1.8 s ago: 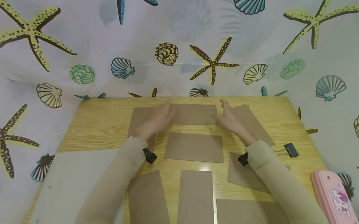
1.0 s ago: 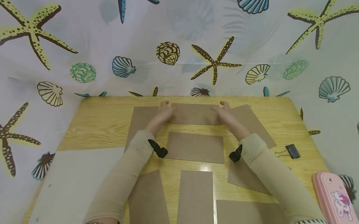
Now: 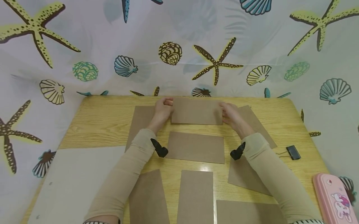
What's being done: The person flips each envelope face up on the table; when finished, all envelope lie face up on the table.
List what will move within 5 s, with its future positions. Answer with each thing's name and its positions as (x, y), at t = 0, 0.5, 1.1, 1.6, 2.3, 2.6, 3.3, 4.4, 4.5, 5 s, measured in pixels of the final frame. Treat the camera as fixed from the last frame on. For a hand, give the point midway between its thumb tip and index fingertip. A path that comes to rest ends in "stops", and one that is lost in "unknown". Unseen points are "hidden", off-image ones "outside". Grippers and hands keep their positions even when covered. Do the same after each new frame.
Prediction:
brown paper envelope: (197, 111) (196, 104) (197, 112) (200, 115) stops
left hand: (165, 105) (165, 98) (169, 107) (171, 110) (228, 102) (232, 104) (228, 101) (236, 101) (235, 105) (230, 113)
right hand: (208, 104) (209, 98) (205, 107) (209, 108) (238, 125) (239, 133) (239, 131) (250, 123) (249, 124) (247, 131)

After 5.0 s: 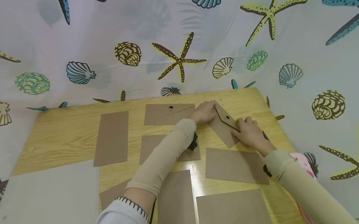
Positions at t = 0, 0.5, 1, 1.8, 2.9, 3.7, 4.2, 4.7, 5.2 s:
brown paper envelope: (236, 166) (236, 166) (236, 166) (240, 165) (246, 150) (244, 165) (243, 166) (242, 171) (242, 171)
left hand: (203, 108) (200, 121) (200, 144) (201, 148) (208, 146) (210, 172) (208, 173) (164, 125) (134, 135)
right hand: (220, 125) (236, 131) (243, 144) (243, 145) (258, 139) (251, 160) (244, 166) (205, 130) (181, 139)

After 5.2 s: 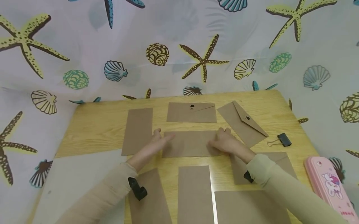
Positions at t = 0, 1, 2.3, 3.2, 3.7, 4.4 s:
brown paper envelope: (191, 144) (193, 139) (193, 134) (193, 140) stops
left hand: (158, 129) (158, 128) (160, 132) (170, 141) (143, 111) (119, 114)
right hand: (201, 136) (203, 131) (204, 131) (202, 143) (177, 119) (142, 118)

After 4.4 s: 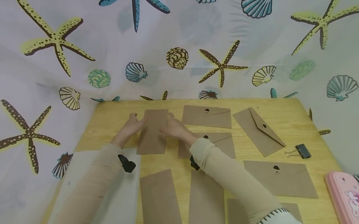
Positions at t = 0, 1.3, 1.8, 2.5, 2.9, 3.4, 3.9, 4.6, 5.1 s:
brown paper envelope: (153, 131) (158, 129) (158, 114) (157, 106) (155, 115) (157, 126) (158, 129) stops
left hand: (136, 114) (141, 119) (142, 106) (140, 107) (138, 116) (139, 128) (141, 128) (188, 154) (181, 159)
right hand: (158, 118) (161, 117) (161, 101) (163, 98) (159, 110) (154, 132) (159, 137) (205, 158) (205, 173)

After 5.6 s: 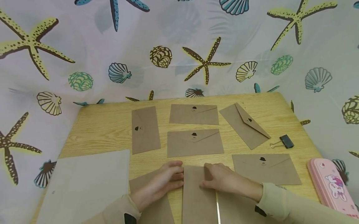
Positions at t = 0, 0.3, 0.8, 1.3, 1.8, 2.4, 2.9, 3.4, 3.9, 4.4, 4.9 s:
brown paper envelope: (200, 196) (203, 195) (213, 195) (202, 187) (200, 191) (197, 196) stops
brown paper envelope: (253, 210) (253, 210) (253, 210) (253, 210) (253, 210) (253, 210) (253, 210) (253, 210) (253, 210) (261, 210) (265, 211)
left hand: (173, 160) (180, 157) (187, 154) (176, 161) (174, 163) (171, 168) (191, 167) (213, 179) (213, 180) (216, 181) (224, 184)
right hand: (190, 171) (186, 162) (188, 161) (190, 156) (193, 156) (191, 167) (207, 160) (254, 185) (260, 185) (260, 184) (267, 186)

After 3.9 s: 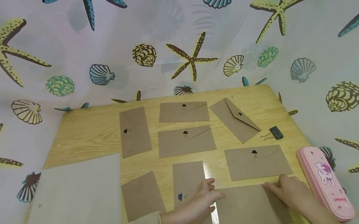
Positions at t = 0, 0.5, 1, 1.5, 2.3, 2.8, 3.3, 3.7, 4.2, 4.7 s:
brown paper envelope: (252, 206) (254, 205) (257, 206) (263, 192) (266, 200) (258, 206) stops
left hand: (206, 179) (209, 179) (217, 182) (226, 194) (222, 205) (217, 207) (206, 190) (144, 158) (136, 164) (139, 168)
right hand: (252, 179) (253, 178) (259, 179) (270, 169) (268, 193) (259, 202) unknown

